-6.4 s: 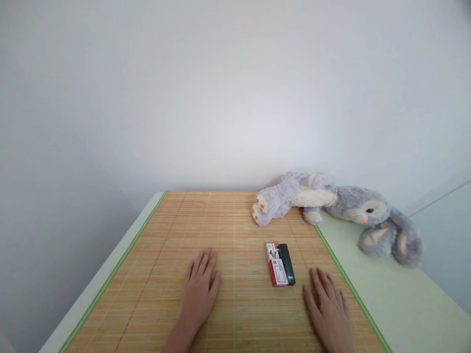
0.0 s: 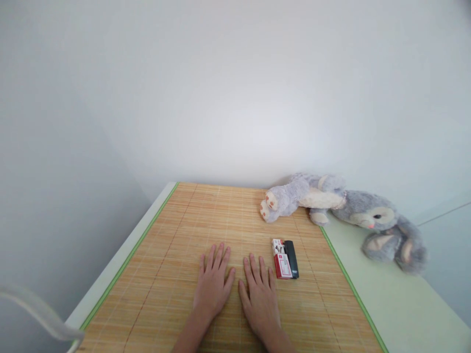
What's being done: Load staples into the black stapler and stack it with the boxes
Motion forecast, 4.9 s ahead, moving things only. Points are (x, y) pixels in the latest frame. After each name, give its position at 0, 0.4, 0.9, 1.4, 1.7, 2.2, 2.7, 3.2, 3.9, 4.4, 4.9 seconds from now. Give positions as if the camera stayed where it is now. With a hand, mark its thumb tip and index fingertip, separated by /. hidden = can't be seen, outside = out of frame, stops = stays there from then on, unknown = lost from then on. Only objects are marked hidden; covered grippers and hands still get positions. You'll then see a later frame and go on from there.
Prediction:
black stapler: (291, 259) (291, 259) (291, 259) (291, 259) (291, 259) (291, 259) (290, 250) (265, 260) (264, 255) stops
small white box with black picture: (278, 246) (278, 246) (278, 246) (278, 246) (278, 246) (278, 246) (278, 247) (256, 247) (237, 246) (241, 233) (241, 233)
white staple box with red border: (283, 266) (283, 266) (283, 266) (283, 266) (283, 266) (283, 266) (285, 265) (255, 261) (234, 264) (212, 242) (210, 266)
right hand: (242, 281)/(246, 260) (242, 282)/(246, 260) (242, 282)/(245, 260) (243, 283)/(245, 260) (244, 282)/(245, 259) (245, 280)/(246, 258) (279, 264)/(281, 245) (268, 256)/(268, 245) (264, 249)/(266, 239) stops

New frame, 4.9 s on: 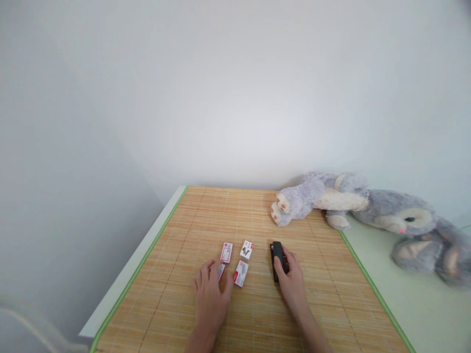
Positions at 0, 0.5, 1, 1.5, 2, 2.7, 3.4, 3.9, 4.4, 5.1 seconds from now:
black stapler: (277, 261) (277, 260) (256, 261) (270, 261) stops
red and grey staple box: (241, 274) (242, 274) (259, 299) (258, 299) (268, 288) (262, 285) (253, 286) (249, 287) (251, 287) (263, 290)
left hand: (227, 275)/(225, 262) (243, 279)/(243, 262) (253, 296)/(254, 269) (253, 298)/(250, 267) (256, 302)/(258, 282) (249, 295)/(247, 268) (245, 295)/(246, 275) (246, 296)/(246, 282) (246, 297)/(247, 282) (256, 301)/(258, 283)
right hand: (278, 258)/(280, 246) (276, 260)/(281, 246) (255, 267)/(252, 257) (298, 268)/(294, 258) (272, 292)/(274, 292) (269, 269)/(267, 268) (252, 275)/(250, 275) (258, 288)/(254, 289) (259, 289)/(254, 290) (273, 300)/(269, 290)

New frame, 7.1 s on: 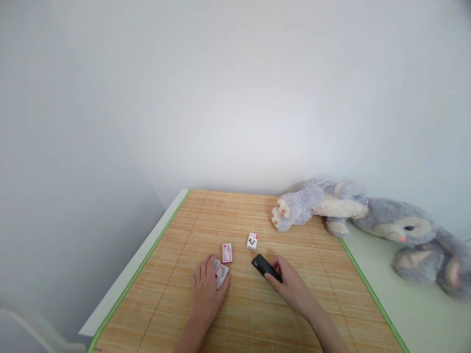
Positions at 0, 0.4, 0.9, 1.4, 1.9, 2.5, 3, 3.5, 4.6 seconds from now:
black stapler: (266, 269) (274, 269) (268, 268) (262, 267) (256, 266) (215, 259) (210, 256) stops
small white box with black picture: (252, 241) (252, 241) (233, 254) (228, 256) (225, 249) (211, 244) (206, 241) stops
red and grey staple box: (222, 277) (231, 274) (223, 284) (223, 277) (222, 267) (208, 261) (203, 257) stops
white staple box with red border: (216, 267) (223, 263) (218, 276) hidden hidden hidden hidden hidden (193, 254)
white staple box with red border: (227, 253) (230, 250) (224, 254) (220, 251) (217, 246) (202, 243) (197, 239) stops
left hand: (224, 274)/(219, 256) (233, 272)/(236, 254) (222, 282)/(222, 259) (224, 276)/(223, 253) (224, 267)/(224, 249) (204, 259)/(206, 243) (200, 257)/(202, 240) (197, 255)/(199, 239) (197, 254)/(197, 239)
right hand: (270, 275)/(272, 269) (268, 258)/(266, 234) (237, 265)/(230, 246) (237, 265)/(234, 239) (251, 260)/(256, 263) (216, 279)/(213, 260) (211, 276)/(212, 253) (209, 276)/(211, 256) (220, 280)/(224, 251)

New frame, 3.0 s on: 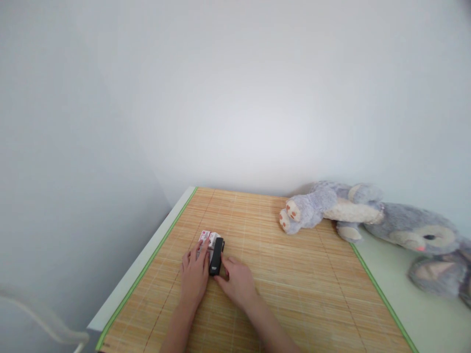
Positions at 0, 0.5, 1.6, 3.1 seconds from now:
left hand: (207, 256)/(209, 240) (205, 255)/(207, 238) (205, 253)/(204, 238) (262, 279)/(261, 255)
right hand: (218, 277)/(219, 253) (216, 276)/(219, 256) (227, 281)/(231, 252) (278, 285)/(285, 263)

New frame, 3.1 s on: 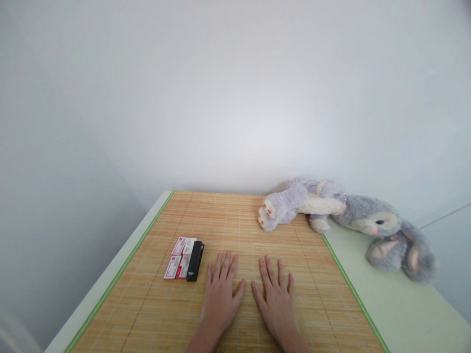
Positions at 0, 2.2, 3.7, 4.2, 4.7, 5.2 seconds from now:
black stapler: (195, 261) (195, 261) (195, 261) (195, 261) (195, 261) (209, 261)

